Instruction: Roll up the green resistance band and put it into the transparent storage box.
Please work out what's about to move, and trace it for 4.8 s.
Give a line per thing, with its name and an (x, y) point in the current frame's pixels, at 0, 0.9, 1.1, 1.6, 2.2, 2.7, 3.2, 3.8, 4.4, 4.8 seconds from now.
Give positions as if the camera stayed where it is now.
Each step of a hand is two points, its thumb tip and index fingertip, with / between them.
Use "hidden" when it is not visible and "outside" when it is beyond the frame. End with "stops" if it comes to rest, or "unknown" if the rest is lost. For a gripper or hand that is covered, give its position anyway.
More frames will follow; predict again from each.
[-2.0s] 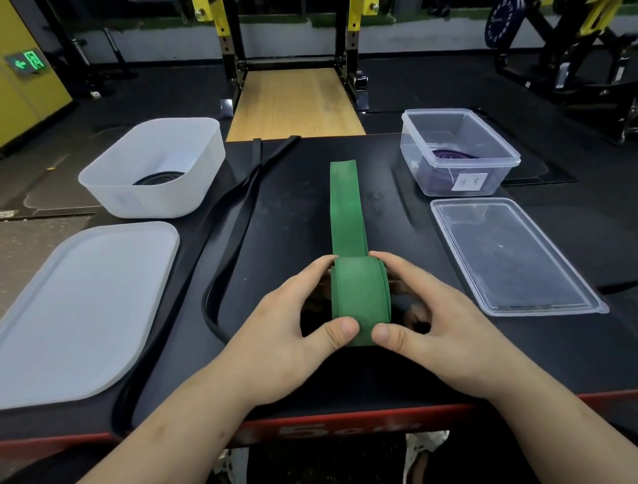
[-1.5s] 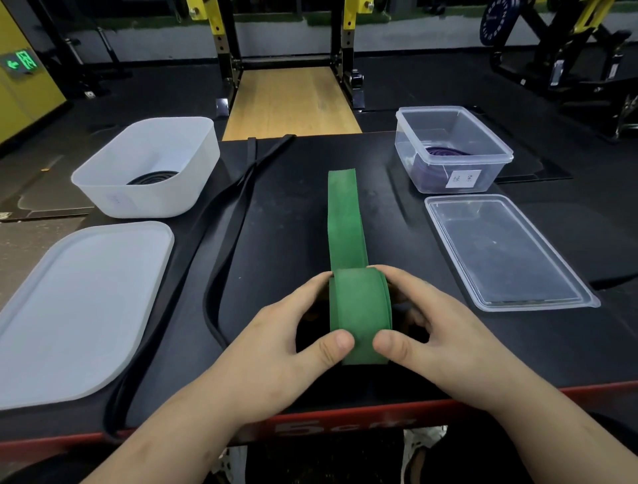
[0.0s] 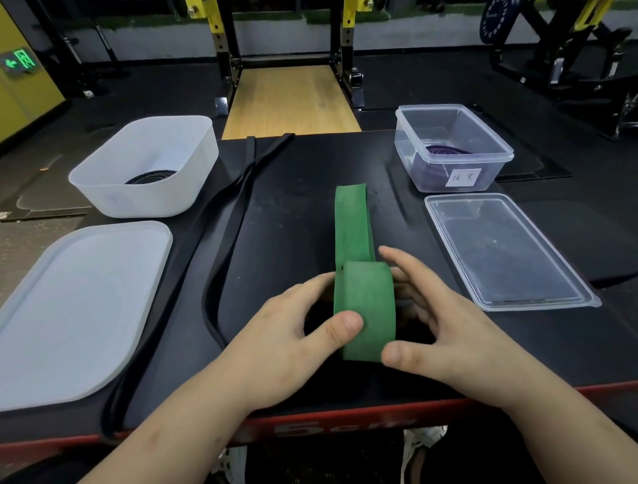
green resistance band: (364, 294) (366, 289) (367, 289) (368, 275) (382, 307) (376, 289) (382, 301) (383, 269) (374, 272) (359, 310)
left hand: (361, 318)/(357, 269) (371, 344)/(356, 270) (370, 340)/(351, 259) (362, 322)/(355, 246) (368, 331)/(373, 280) (365, 331)/(364, 261) (368, 323)/(369, 286) (377, 293)/(377, 268) (331, 305)/(343, 253) (311, 328)/(352, 274)
right hand: (377, 358)/(375, 254) (369, 348)/(366, 261) (370, 337)/(361, 270) (376, 336)/(375, 239) (387, 340)/(375, 274) (404, 278)/(383, 249) (386, 336)/(384, 264) (392, 278)/(392, 236) (397, 293)/(378, 247) (368, 373)/(365, 270)

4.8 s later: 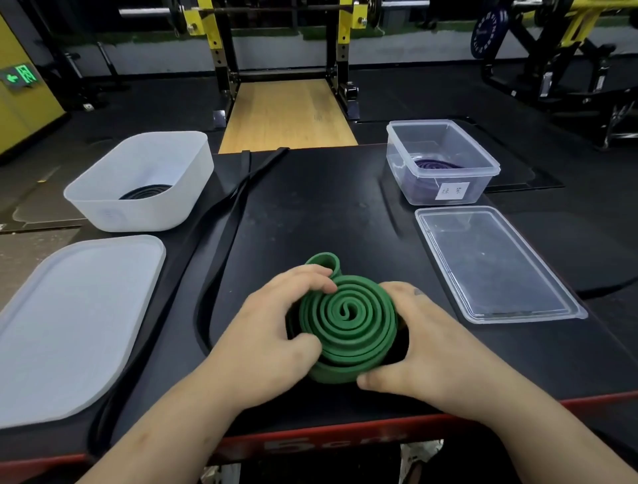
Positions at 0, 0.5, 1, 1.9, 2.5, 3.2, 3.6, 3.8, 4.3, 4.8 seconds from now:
green resistance band: (347, 324) (348, 330) (349, 326) (358, 326) (357, 327) (411, 183) (444, 121) (448, 122) (425, 135) (406, 117)
left hand: (300, 343)/(340, 289) (294, 286)/(311, 253) (345, 250)/(350, 246) (350, 322)/(355, 278) (345, 375)/(345, 277) (398, 215)/(390, 142) (437, 132)/(427, 91) (436, 141)/(419, 122) (404, 160)/(398, 170) (401, 163)/(396, 172)
right hand: (356, 388)/(353, 284) (361, 401)/(356, 267) (361, 396)/(353, 269) (354, 400)/(362, 262) (360, 385)/(349, 276) (416, 219)/(405, 151) (446, 138)/(436, 97) (444, 134)/(454, 95) (416, 146)/(441, 109) (399, 138)/(417, 97)

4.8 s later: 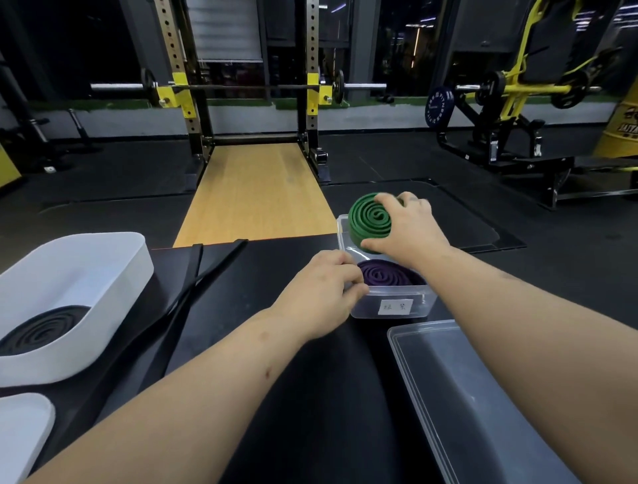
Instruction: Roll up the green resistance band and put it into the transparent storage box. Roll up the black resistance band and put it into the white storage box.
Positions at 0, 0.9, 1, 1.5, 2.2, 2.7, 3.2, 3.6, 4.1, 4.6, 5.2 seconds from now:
green resistance band: (370, 220) (362, 243) (360, 241) (367, 232) (361, 240) (364, 236) (362, 241) (365, 238) (374, 234) (388, 235) (388, 235)
left hand: (367, 283)/(362, 289) (367, 281)/(363, 288) (366, 280)/(363, 286) (382, 280)/(377, 287) (384, 280)/(377, 286) (384, 281)/(378, 286) (384, 280)/(377, 285) (390, 280)/(384, 284) (398, 274)/(394, 263) (285, 305)/(275, 251) outside
right hand: (364, 242)/(379, 198) (352, 260)/(363, 233) (349, 258)/(363, 233) (364, 248)/(375, 212) (353, 255)/(358, 230) (352, 251)/(366, 214) (355, 257)/(361, 225) (359, 254)/(366, 222) (380, 240)/(378, 214) (319, 276)/(324, 219) outside

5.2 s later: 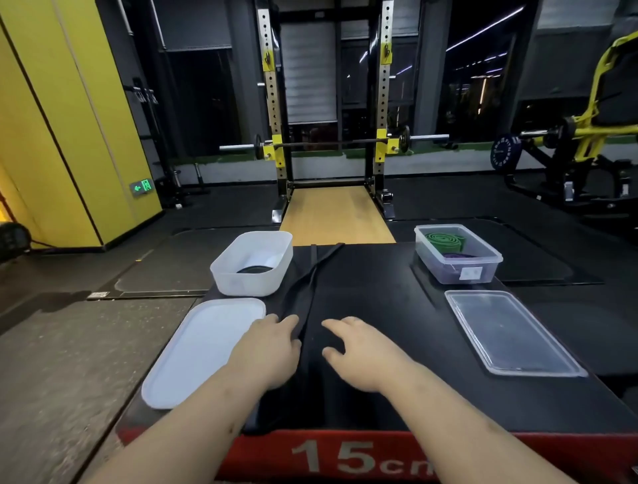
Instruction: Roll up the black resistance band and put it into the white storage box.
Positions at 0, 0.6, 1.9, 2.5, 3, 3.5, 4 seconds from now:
long black resistance band: (301, 299) (297, 316) (359, 306) (363, 305) (374, 290) (363, 323) (362, 321)
left hand: (298, 337)/(294, 326) (294, 353)/(279, 342) (343, 336)/(352, 329) (344, 308)/(350, 312) (342, 304)/(351, 303) (359, 335)/(369, 322) (364, 347)/(367, 359)
right hand: (324, 346)/(324, 315) (322, 369)/(319, 348) (372, 308)/(368, 296) (364, 301)/(363, 302) (367, 275)/(363, 278) (377, 331)/(374, 306) (381, 345)/(375, 359)

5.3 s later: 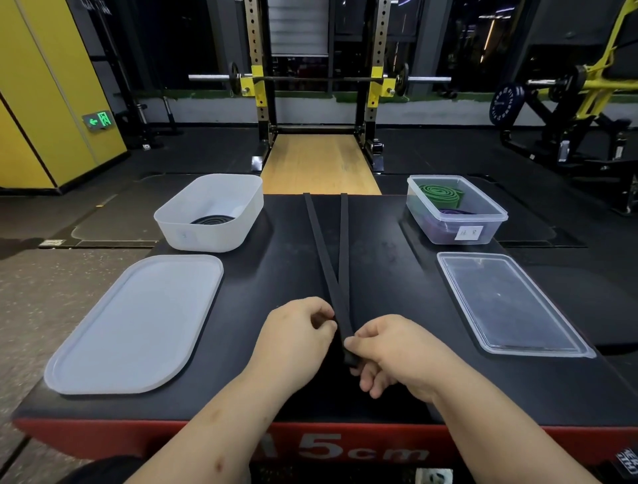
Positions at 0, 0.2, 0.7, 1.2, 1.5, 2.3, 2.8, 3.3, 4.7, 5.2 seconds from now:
long black resistance band: (339, 294) (338, 294) (335, 285) (332, 275) (330, 259) (334, 240) (333, 245) (340, 248) (351, 255) (355, 273)
left hand: (333, 319)/(339, 314) (343, 328)/(349, 313) (348, 325)/(352, 319) (358, 333)/(349, 301) (351, 291)/(342, 295) (351, 293)/(342, 270) (350, 293)/(345, 267) (351, 292)/(350, 268) (358, 303)/(358, 268) (360, 343)/(356, 300)
right hand: (346, 340)/(351, 356) (343, 347)/(354, 359) (337, 259)/(338, 265) (322, 251)/(325, 249) (328, 245)/(329, 245) (336, 184)/(336, 177) (324, 203)/(320, 199) (344, 210)/(344, 201) (366, 300)/(358, 269) (365, 341)/(353, 302)

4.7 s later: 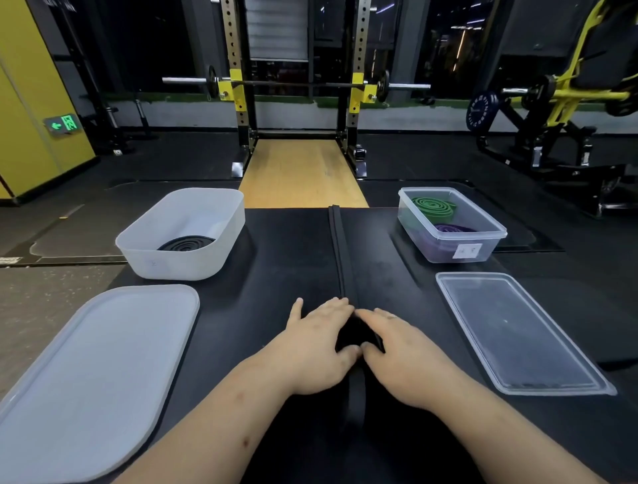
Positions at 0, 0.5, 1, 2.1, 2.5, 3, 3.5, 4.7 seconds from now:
long black resistance band: (346, 284) (353, 309) (359, 337) (359, 338) (359, 342) (357, 349) (355, 349) (351, 336)
left hand: (357, 341)/(354, 299) (363, 396)/(355, 340) (367, 433)/(370, 406) (376, 443)/(375, 466) outside/(379, 475) outside/(386, 477) (378, 464)/(375, 465) (370, 453)/(370, 435)
right hand: (365, 337)/(355, 300) (368, 391)/(351, 341) (384, 419)/(355, 381) (375, 430)/(357, 402) (372, 457)/(368, 458) (379, 470)/(381, 472) (378, 470)/(373, 469) (376, 446)/(361, 434)

